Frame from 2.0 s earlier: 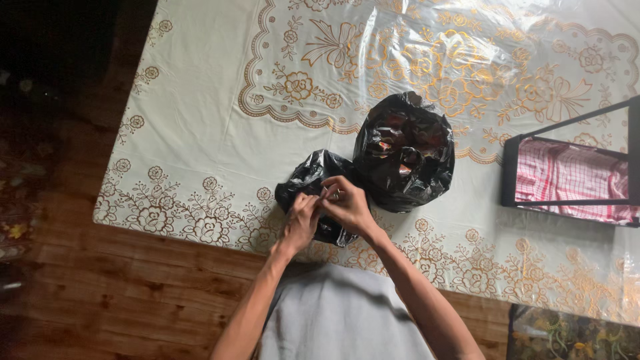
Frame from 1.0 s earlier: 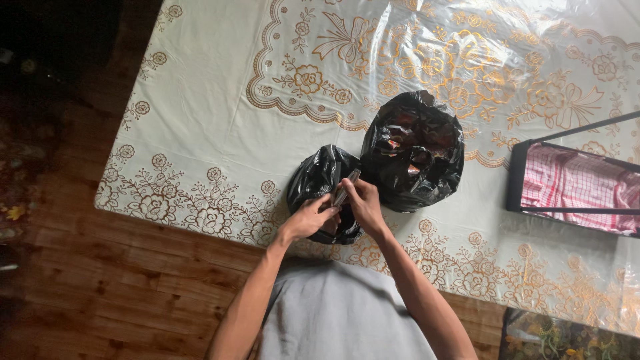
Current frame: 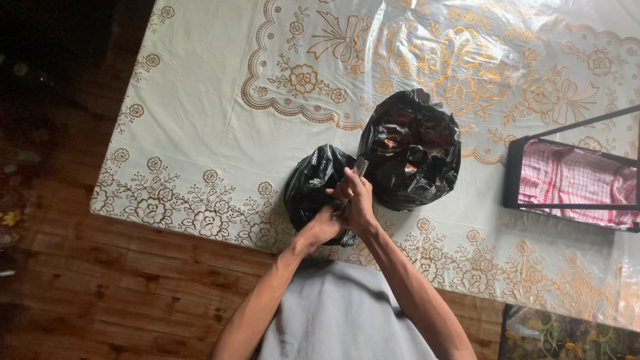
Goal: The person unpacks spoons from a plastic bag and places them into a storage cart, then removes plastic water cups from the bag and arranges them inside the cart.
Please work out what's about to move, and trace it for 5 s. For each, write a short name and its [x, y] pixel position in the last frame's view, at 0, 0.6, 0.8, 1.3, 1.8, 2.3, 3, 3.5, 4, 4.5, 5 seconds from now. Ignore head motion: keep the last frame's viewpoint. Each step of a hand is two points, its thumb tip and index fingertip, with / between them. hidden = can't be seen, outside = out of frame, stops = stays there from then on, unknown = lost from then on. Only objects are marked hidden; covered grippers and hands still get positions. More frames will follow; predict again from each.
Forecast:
small black plastic bag: [318, 188] [326, 195] [328, 192] [333, 197] stops
bunch of metal spoons: [349, 190] [355, 193] [360, 191] [363, 194] [350, 212] [358, 213] [366, 224] [381, 235] [443, 249] [466, 252] [467, 246]
left hand: [346, 219]/[350, 217] [314, 205]/[314, 181] [324, 203]/[327, 165] [362, 231]/[356, 225] [351, 231]/[344, 244] [356, 231]/[351, 249] [351, 250]/[360, 240] [369, 253]/[369, 248] [434, 265]/[433, 258] [457, 274]/[458, 263] [451, 265]/[453, 256]
right hand: [348, 170]/[351, 186] [345, 177]/[353, 162] [360, 176]/[369, 154] [387, 165]/[364, 176] [358, 182]/[347, 176] [366, 180]/[357, 178] [377, 196]/[374, 200] [400, 207]/[394, 217] [475, 228]/[448, 235] [473, 240]/[471, 230] [480, 240]/[484, 230]

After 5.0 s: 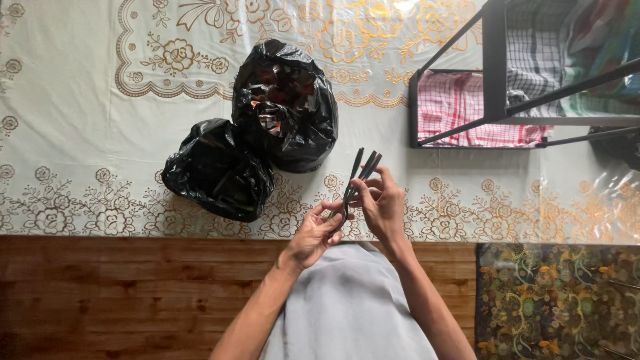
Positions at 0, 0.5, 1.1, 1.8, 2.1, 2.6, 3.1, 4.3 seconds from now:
bunch of metal spoons: [349, 192] [347, 191] [341, 191] [360, 199] [408, 204] [466, 214] [456, 213] [532, 205]
left hand: [337, 215]/[342, 205] [336, 212]/[340, 200] [337, 213]/[339, 201] [345, 219]/[356, 212] [392, 223]/[400, 227] [467, 240]/[461, 236] [455, 236]/[445, 241] [547, 210]/[541, 203]
right hand: [356, 181]/[363, 171] [356, 173]/[373, 160] [350, 168]/[369, 144] [367, 180]/[359, 177] [414, 185]/[406, 187] [483, 196]/[465, 187] [467, 201]/[454, 193] [549, 206]/[528, 222]

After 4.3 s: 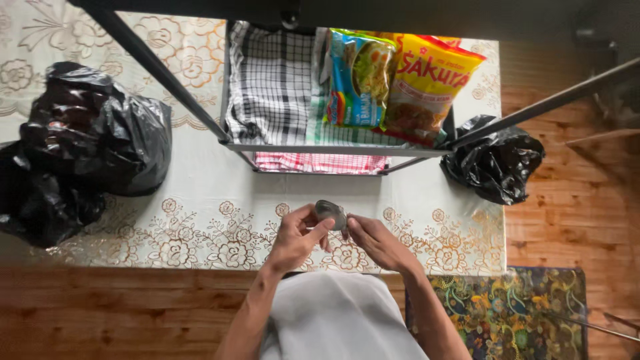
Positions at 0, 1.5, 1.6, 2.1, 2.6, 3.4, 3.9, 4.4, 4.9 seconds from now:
bunch of metal spoons: [333, 218] [327, 210] [325, 213] [319, 217] [315, 220] [318, 223] [313, 216] [315, 209] [327, 207]
metal spoon: hidden hidden hidden hidden hidden hidden hidden [344, 202] [342, 188]
left hand: [333, 222]/[337, 216] [325, 230]/[318, 216] [328, 234]/[319, 216] [319, 236]/[319, 209] [320, 237]/[318, 211] [321, 239]/[328, 226] [320, 230]/[325, 215] [319, 218]/[327, 204] [318, 227]/[326, 211]
right hand: [349, 219]/[348, 236] [326, 214]/[316, 218] [324, 216]/[316, 221] [320, 224]/[313, 220] [320, 226]/[315, 219] [320, 227]/[319, 220] [329, 225]/[320, 216] [337, 216]/[336, 212] [311, 212]/[326, 195]

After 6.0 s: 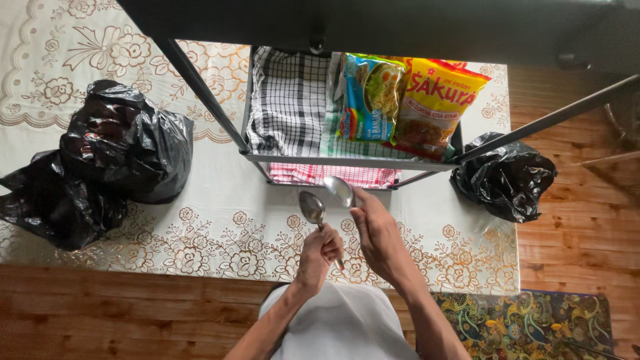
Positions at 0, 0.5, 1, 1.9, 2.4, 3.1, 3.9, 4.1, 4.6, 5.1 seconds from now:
metal spoon: [350, 199] [358, 146] [342, 149] [342, 149] [340, 155] [339, 155] hidden hidden hidden hidden
metal spoon: hidden hidden hidden hidden hidden hidden hidden [359, 201] [347, 143] [341, 150]
left hand: [327, 226]/[324, 244] [331, 219]/[344, 227] [332, 217]/[345, 230] [335, 221]/[348, 235] [334, 222]/[347, 237] [333, 221]/[346, 235] [335, 231]/[338, 235] [334, 227]/[339, 244] stops
right hand: [352, 207]/[352, 184] [360, 154]/[347, 135] [341, 147]/[336, 140] [329, 169]/[337, 139] [334, 159]/[327, 147] [333, 160]/[335, 143] [333, 215]/[327, 197] [352, 197]/[346, 182] [334, 140]/[328, 124] [331, 139]/[321, 130]

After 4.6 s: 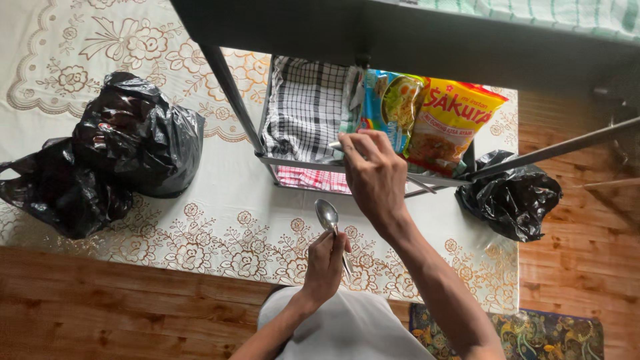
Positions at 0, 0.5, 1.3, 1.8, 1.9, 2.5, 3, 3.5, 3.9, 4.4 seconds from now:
metal spoon: [358, 152] [350, 158] [344, 162] [344, 162] [344, 162] hidden hidden hidden hidden hidden
metal spoon: hidden hidden hidden hidden [344, 225] [353, 153] [343, 160] [342, 163] [342, 163] hidden
metal spoon: hidden hidden hidden hidden hidden [331, 232] [326, 226] [341, 231] [357, 153] [340, 159]
left hand: [341, 232]/[344, 250] [341, 232]/[343, 249] [339, 238]/[344, 236] [346, 242]/[348, 235] [345, 241]/[345, 241] [337, 239]/[336, 250] [333, 235]/[333, 247] [350, 246]/[357, 240] [345, 238]/[350, 236] [345, 234]/[346, 235]
right hand: [346, 148]/[341, 132] [342, 147]/[333, 138] [324, 234]/[325, 201] [343, 235]/[337, 210] [345, 228]/[341, 213] [344, 151]/[332, 139] [340, 165]/[329, 147] [343, 239]/[333, 214] [374, 162]/[354, 133] [352, 160]/[339, 153]

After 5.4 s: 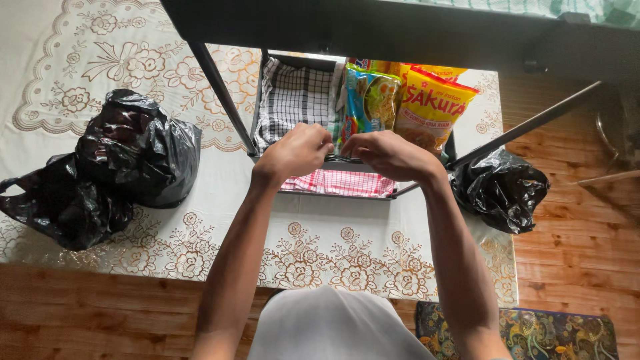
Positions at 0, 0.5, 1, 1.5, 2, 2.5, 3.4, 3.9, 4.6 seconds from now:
left hand: [329, 145]/[326, 152] [332, 149]/[329, 148] [332, 150]/[330, 145] [331, 148]/[327, 146] [329, 148]/[326, 146] [334, 148]/[331, 146] [185, 306]/[173, 285] [10, 336]/outside [21, 232]/[5, 223]
right hand: [356, 155]/[343, 152] [357, 159]/[349, 155] [352, 162]/[348, 154] [353, 164]/[354, 163] [352, 164]/[354, 163] [355, 164]/[351, 153] [267, 281]/[260, 249] [62, 269]/[71, 253] [19, 218]/[20, 212]

